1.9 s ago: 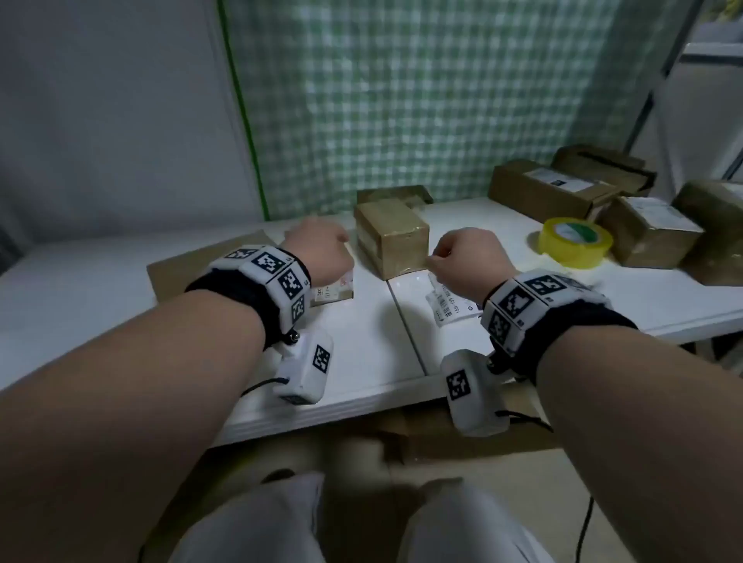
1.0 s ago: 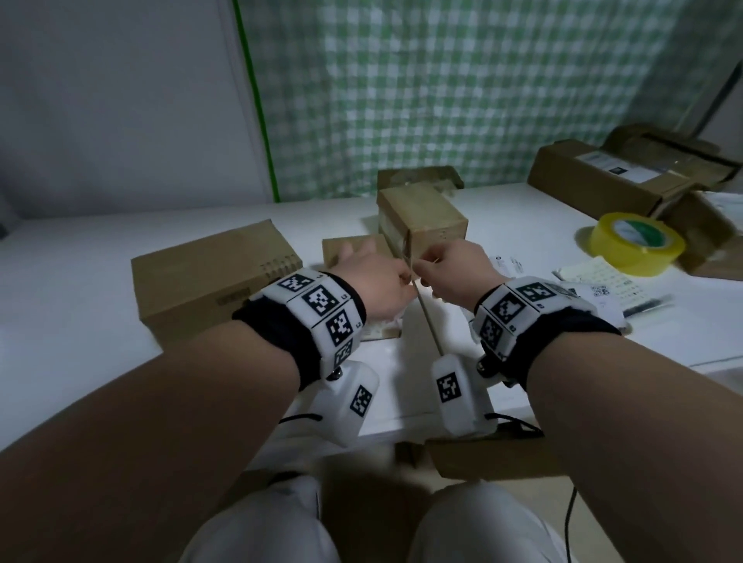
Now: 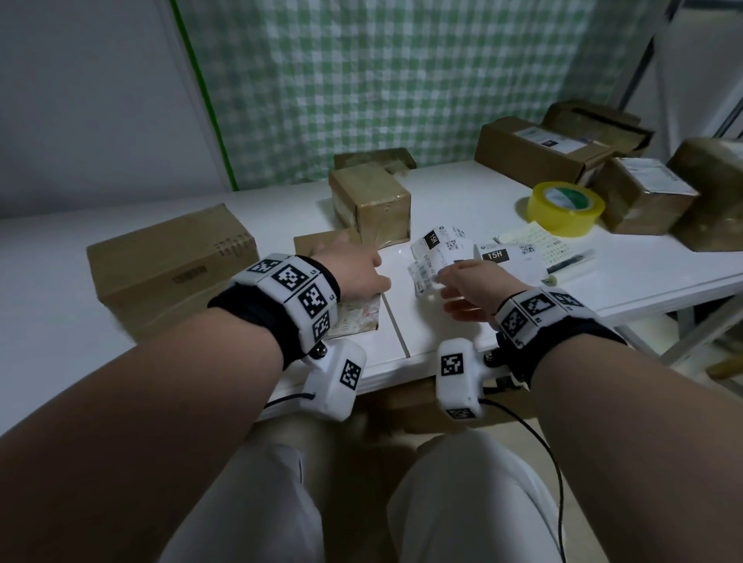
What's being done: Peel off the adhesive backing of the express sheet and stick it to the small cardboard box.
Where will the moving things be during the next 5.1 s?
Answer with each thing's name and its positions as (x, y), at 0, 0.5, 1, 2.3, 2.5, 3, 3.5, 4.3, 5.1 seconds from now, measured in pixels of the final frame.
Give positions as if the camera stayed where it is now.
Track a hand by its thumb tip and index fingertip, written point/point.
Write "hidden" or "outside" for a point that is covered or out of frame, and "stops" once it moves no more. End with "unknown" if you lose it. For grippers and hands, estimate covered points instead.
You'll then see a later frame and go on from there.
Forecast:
small flat cardboard box with old side sticker: (348, 300) (331, 320) stops
white printed express label: (423, 275) (427, 251) (371, 215) (366, 256) (364, 258) (366, 256) (363, 251) (355, 231) (360, 236)
left hand: (387, 280)/(379, 259) (379, 239)/(370, 231) (353, 224)/(361, 210) (348, 274)/(361, 272) (349, 282)/(362, 281) (348, 281)/(359, 280) (370, 271)/(369, 276) (359, 249)/(363, 265) (341, 238)/(354, 234)
right hand: (442, 279)/(438, 282) (434, 234)/(439, 236) (405, 231)/(422, 209) (363, 273)/(363, 277) (366, 283)/(364, 286) (362, 284)/(367, 288) (369, 275)/(378, 277) (357, 232)/(371, 255) (379, 236)/(399, 243)

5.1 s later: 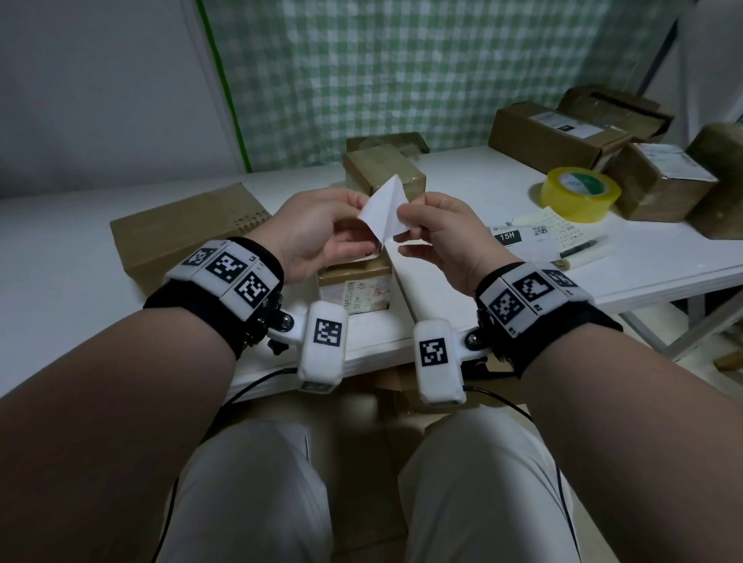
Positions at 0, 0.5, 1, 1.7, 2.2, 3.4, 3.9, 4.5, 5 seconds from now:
white printed express label: (381, 212) (374, 235) (374, 219) (363, 216) (361, 226) (368, 231) (367, 220) (359, 211) (349, 213)
white label backing paper: hidden hidden (401, 215) (414, 223) (413, 232) (412, 237) (424, 230) (425, 231) (420, 239)
left hand: (361, 215)/(374, 210) (381, 193)/(387, 205) (365, 176)/(373, 192) (333, 191)/(341, 201) (338, 211)/(363, 200) (370, 218)/(378, 211) (357, 212)/(367, 201) (342, 205)/(348, 190) (332, 203)/(341, 189)
right hand: (398, 213)/(419, 220) (379, 188)/(377, 208) (403, 181)/(410, 200) (419, 184)/(429, 210) (408, 212)/(421, 209) (395, 226)/(409, 206) (411, 224)/(430, 206) (429, 224)/(454, 211) (435, 237)/(455, 230)

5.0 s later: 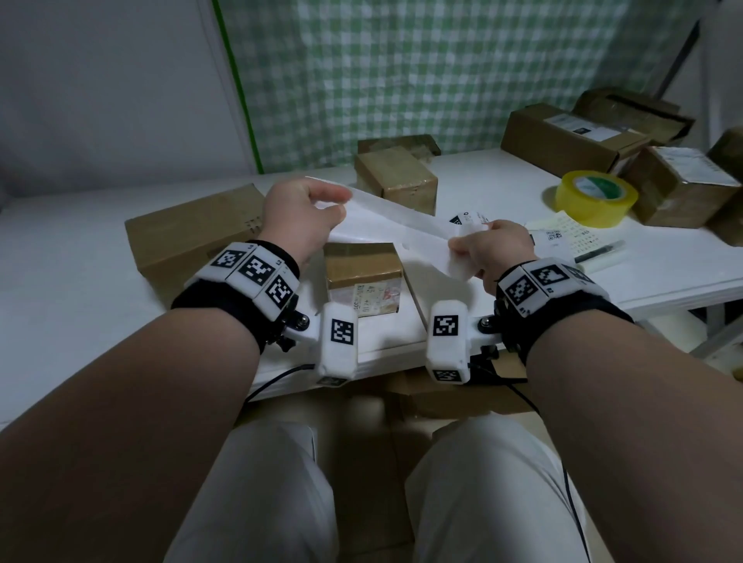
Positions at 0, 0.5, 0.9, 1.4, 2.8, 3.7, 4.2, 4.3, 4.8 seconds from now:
white printed express label: (360, 215) (354, 198) (388, 185) (415, 195) (363, 206) (362, 226) (358, 228) stops
white label backing paper: (432, 243) (428, 295) stops
left hand: (343, 205)/(352, 191) (328, 187)/(339, 177) (368, 190)/(381, 187) (410, 249)/(414, 250) (340, 245)/(342, 233) (340, 250)/(341, 228) (337, 253)/(337, 230) stops
right hand: (447, 240)/(467, 233) (462, 235)/(486, 230) (420, 174)/(417, 220) (440, 199)/(436, 203) (387, 233)/(398, 237) (386, 248)/(397, 257) (382, 250)/(393, 258) stops

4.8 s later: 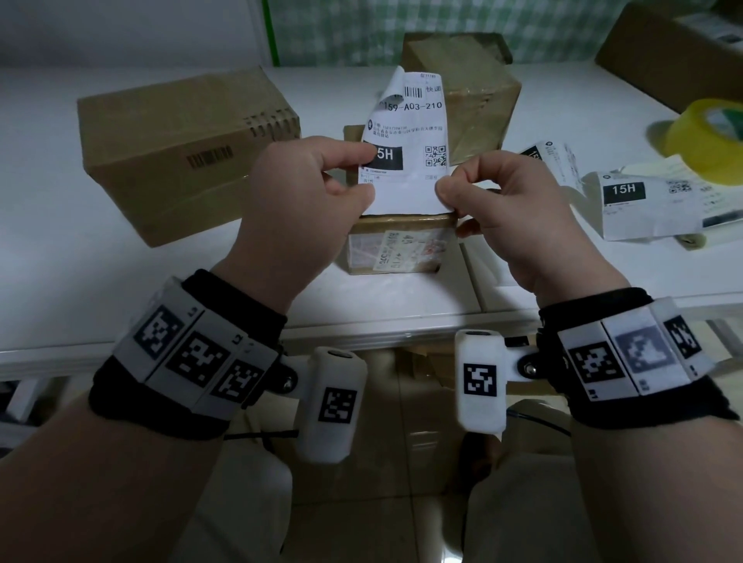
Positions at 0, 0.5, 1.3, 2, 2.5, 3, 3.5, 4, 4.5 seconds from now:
small flat cardboard box with old side sticker: (398, 233) (398, 233) (398, 233) (374, 227) (369, 246) (382, 244) (391, 237) (385, 235) (384, 239)
white printed express label: (405, 145) (403, 146) (401, 154) (379, 168) (348, 206) (363, 212) (388, 206) (379, 206) (376, 206)
left hand: (370, 181)/(372, 139) (366, 184)/(368, 143) (367, 191)/(375, 149) (396, 193)/(363, 155) (381, 251)/(344, 133) (377, 263)/(343, 140) (378, 267)/(344, 142) (356, 270)/(358, 145) (361, 263)/(357, 137)
right hand: (436, 184)/(449, 195) (433, 183)/(447, 195) (430, 189)/(450, 197) (396, 230)/(401, 228) (352, 176)/(329, 175) (358, 171)/(357, 150) (394, 145)/(393, 142) (402, 127)/(401, 167) (413, 147)/(434, 152)

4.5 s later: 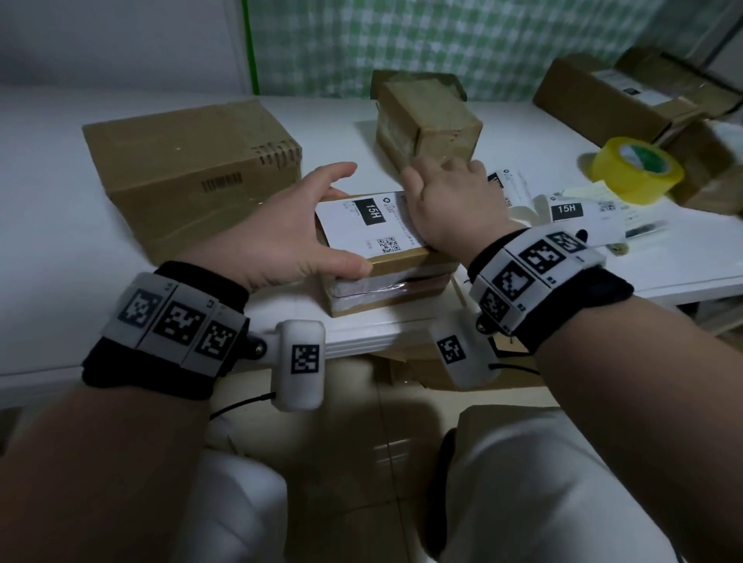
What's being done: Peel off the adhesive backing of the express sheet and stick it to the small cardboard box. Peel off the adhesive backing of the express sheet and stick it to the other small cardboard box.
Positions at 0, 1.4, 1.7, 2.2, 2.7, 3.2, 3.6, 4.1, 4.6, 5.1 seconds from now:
small flat cardboard box with old side sticker: (383, 253) (397, 277) (392, 271) (413, 296) (387, 277) (394, 283) (385, 300) (404, 287) (399, 153) (355, 41)
white printed express label: (374, 225) (407, 241) (396, 241) (392, 244) (388, 247) (398, 250) (396, 254) (394, 259) (387, 127) (339, 16)
left hand: (369, 274)/(358, 167) (420, 195)/(411, 176) (391, 189)/(381, 173) (474, 207)/(455, 178) (390, 152)/(388, 143) (419, 256)/(365, 176) (383, 320)/(361, 219) (383, 325)/(364, 225) (396, 206)/(332, 116) (383, 65)/(320, 18)
right hand: (404, 175)/(417, 179) (441, 214)/(434, 195) (446, 205)/(433, 204) (417, 219)/(421, 210) (430, 220)/(419, 208) (440, 210)/(431, 209) (363, 219)/(364, 196) (436, 216)/(437, 200) (415, 111)/(416, 149) (440, 97)/(472, 80)

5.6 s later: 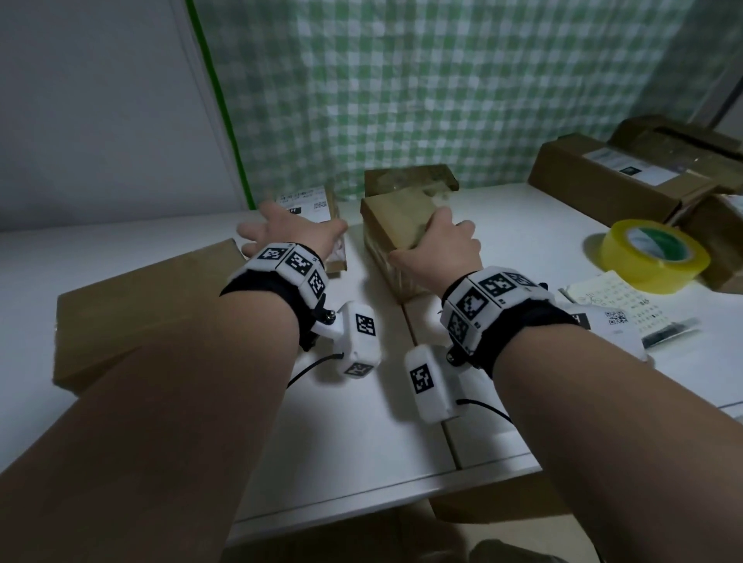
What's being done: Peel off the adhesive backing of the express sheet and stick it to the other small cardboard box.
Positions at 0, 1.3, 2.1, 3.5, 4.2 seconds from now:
small flat cardboard box with old side sticker: (311, 221) (302, 251) stops
small taped brown cardboard box: (404, 238) (360, 386) (367, 454) (372, 508) (372, 508)
white printed express label: (305, 205) (305, 225) stops
white printed express label: (606, 329) (606, 329) (606, 329) (462, 305) (373, 360)
left hand: (349, 221)/(279, 212) (360, 343)/(359, 348) (382, 367)/(343, 308) (460, 302)/(426, 251) (341, 400)/(362, 324)
right hand: (388, 250)/(433, 222) (394, 339)/(440, 307) (435, 372)/(435, 395) (512, 341)/(512, 303) (397, 365)/(400, 364)

